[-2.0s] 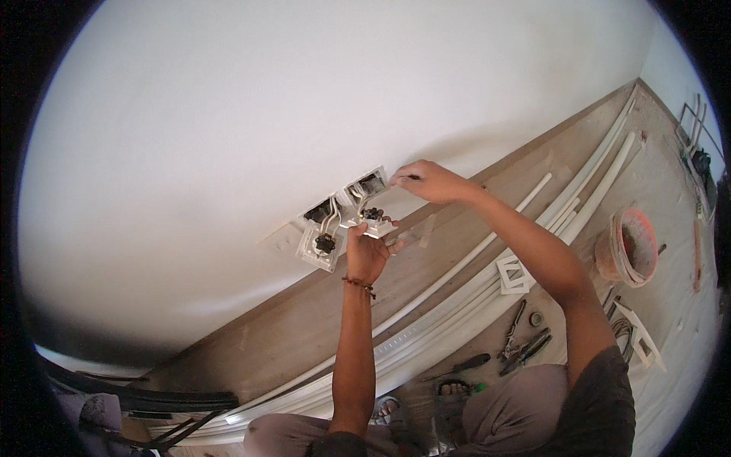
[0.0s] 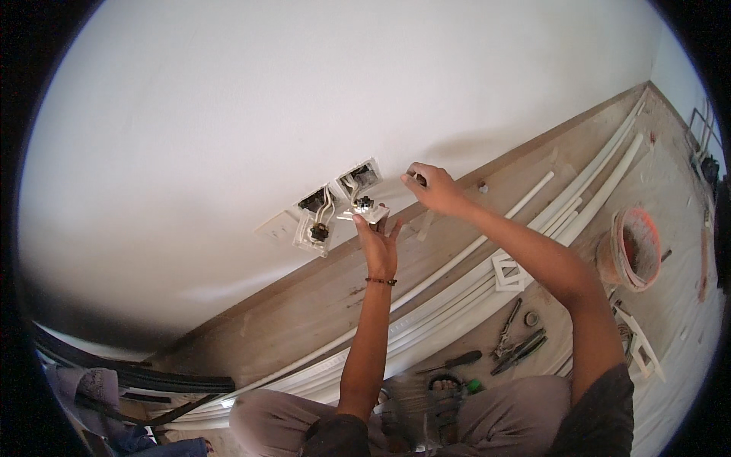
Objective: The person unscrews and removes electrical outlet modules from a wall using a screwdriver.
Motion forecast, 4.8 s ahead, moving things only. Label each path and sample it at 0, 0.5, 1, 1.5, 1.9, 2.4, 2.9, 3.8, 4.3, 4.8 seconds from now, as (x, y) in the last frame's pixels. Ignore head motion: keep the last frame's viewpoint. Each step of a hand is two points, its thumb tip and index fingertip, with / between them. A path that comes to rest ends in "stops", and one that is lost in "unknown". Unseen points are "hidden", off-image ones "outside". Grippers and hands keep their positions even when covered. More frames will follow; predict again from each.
white electrical outlet module: (364, 211) (363, 209) (380, 196) (388, 187) (399, 189) (402, 185) (399, 193) (390, 196) (373, 197) (376, 197)
left hand: (354, 215)/(369, 203) (382, 215)/(370, 205) (386, 235)/(372, 210) (405, 228)/(377, 201) (455, 210)/(428, 190) (470, 203)/(442, 183) (386, 238)/(390, 231) (357, 220)/(371, 211) (355, 204)/(374, 184) (353, 198)/(383, 180)
right hand: (406, 179)/(415, 182) (368, 232)/(368, 187) (370, 226)/(388, 162) (382, 200)/(397, 180) (402, 172)/(393, 190) (406, 164)/(388, 188) (402, 169)/(383, 192) (412, 178)/(389, 205) (543, 227)/(531, 245) (527, 321)/(527, 312)

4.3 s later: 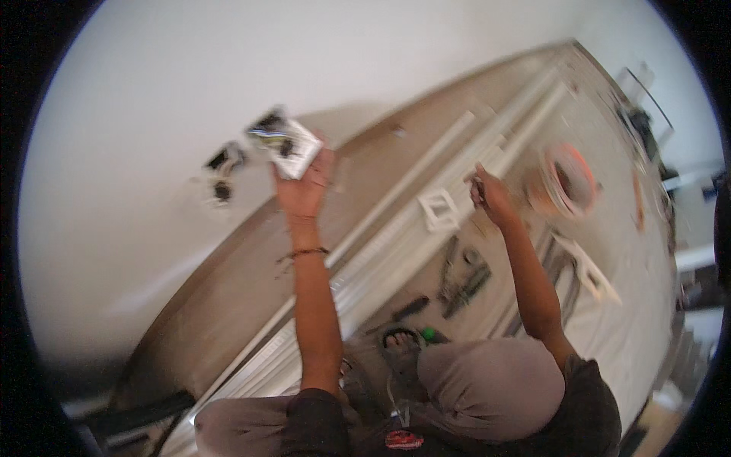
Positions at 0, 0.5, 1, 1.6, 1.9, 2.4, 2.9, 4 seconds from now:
white electrical outlet module: (292, 149) (296, 147) (307, 148) (313, 143) (325, 137) (329, 138) (322, 141) (315, 150)
green and black screwdriver: (434, 337) (434, 337) (434, 337) (440, 337) (469, 255) (114, 75) (181, 78) (227, 93)
left hand: (273, 159)/(293, 133) (270, 152)/(303, 128) (278, 152)/(312, 129) (283, 152)/(316, 125) (293, 150)/(325, 120) (298, 151)/(323, 122) (300, 171)/(314, 156) (282, 155)/(315, 127)
right hand: (480, 165)/(468, 184) (474, 262)/(471, 254) (439, 312)/(427, 296) (454, 353)/(445, 330) (480, 257)/(478, 217) unknown

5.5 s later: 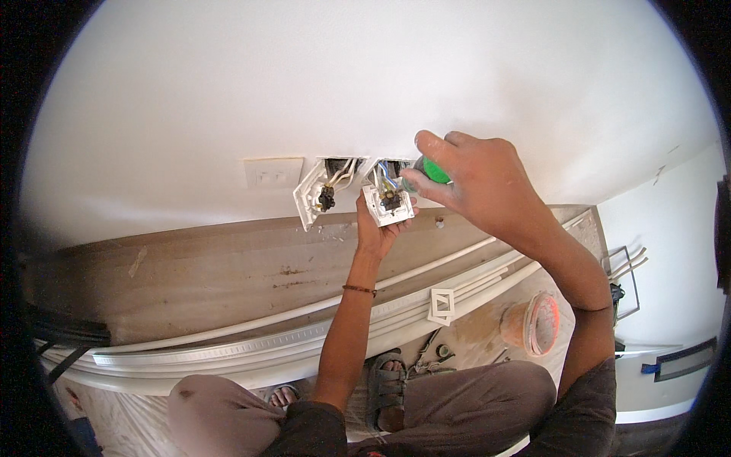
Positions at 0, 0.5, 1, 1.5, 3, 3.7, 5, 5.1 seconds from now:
green and black screwdriver: (420, 175) (424, 187) (416, 188) (456, 184) (420, 180) (443, 187) (417, 313) (417, 313)
right hand: (412, 177)/(425, 150) (430, 194)/(448, 176) (411, 201)/(426, 169) (468, 176)/(483, 165) (429, 204)/(417, 172) (465, 202)/(455, 175) (414, 180)/(411, 177) (409, 180)/(406, 178)

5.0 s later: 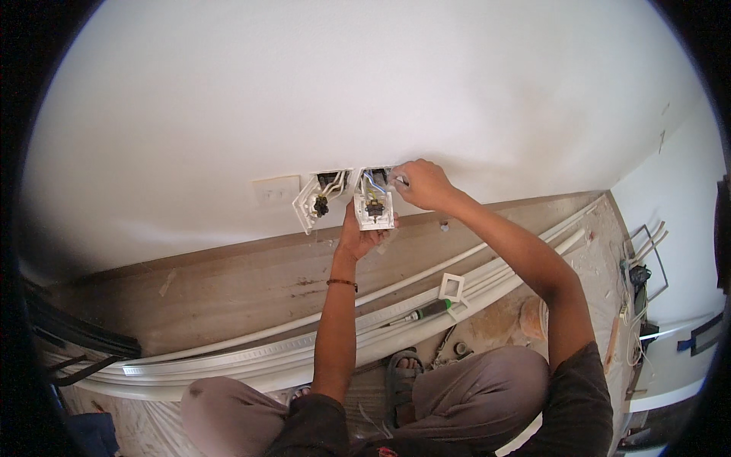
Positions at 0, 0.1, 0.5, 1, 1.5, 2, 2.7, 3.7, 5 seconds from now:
green and black screwdriver: (425, 312) (425, 312) (425, 312) (425, 312) (425, 312) (425, 312) (425, 312) (459, 267) (382, 184)
right hand: (399, 184)/(397, 182) (396, 185)/(394, 184) (379, 190)/(386, 186) (388, 174)/(390, 174) (411, 203)/(414, 203) (381, 191)/(381, 194) (418, 173)/(419, 172) (473, 272)/(473, 253) (412, 195)/(404, 166)

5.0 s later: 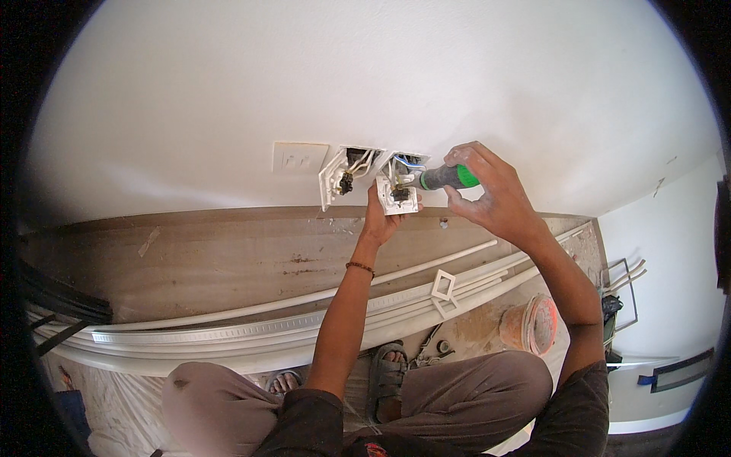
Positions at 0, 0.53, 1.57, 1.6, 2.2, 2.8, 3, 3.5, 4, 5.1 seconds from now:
white electrical outlet module: (399, 195) (399, 196) (398, 195) (398, 195) (397, 196) (390, 198) (387, 199) (374, 200) stops
green and black screwdriver: (440, 177) (433, 176) (430, 178) (430, 177) (445, 184) (434, 305) (423, 307) (416, 305) stops
left hand: (375, 178)/(408, 180) (374, 180)/(405, 178) (372, 179)/(406, 179) (373, 179)/(407, 179) (373, 177)/(406, 179) (372, 178)/(403, 187) (370, 178)/(401, 189) (363, 179)/(389, 194) stops
right hand: (454, 193)/(452, 162) (443, 188)/(445, 158) (451, 195)/(446, 174) (447, 196)/(439, 173) (466, 200)/(454, 178) (450, 301)/(447, 303) (434, 306)/(432, 300) (405, 185)/(401, 183) (384, 181)/(381, 183) (400, 174)/(398, 177)

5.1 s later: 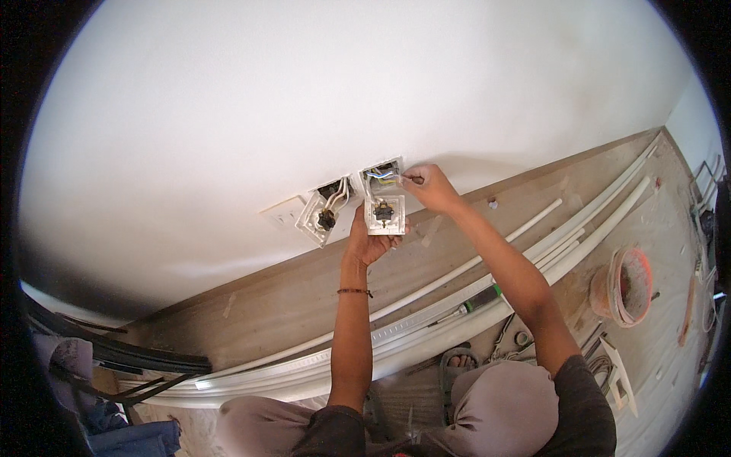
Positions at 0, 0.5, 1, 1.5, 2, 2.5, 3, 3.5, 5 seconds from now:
green and black screwdriver: (476, 302) (476, 302) (476, 302) (476, 302) (476, 302) (476, 302) (476, 302) (476, 302) (508, 219)
right hand: (397, 181)/(402, 182) (395, 202)/(397, 189) (389, 199)/(390, 187) (409, 184)/(403, 175) (472, 298)/(470, 289) (374, 205)/(359, 201) (393, 192)/(392, 186) (364, 198)/(352, 193) (527, 231)/(532, 197)

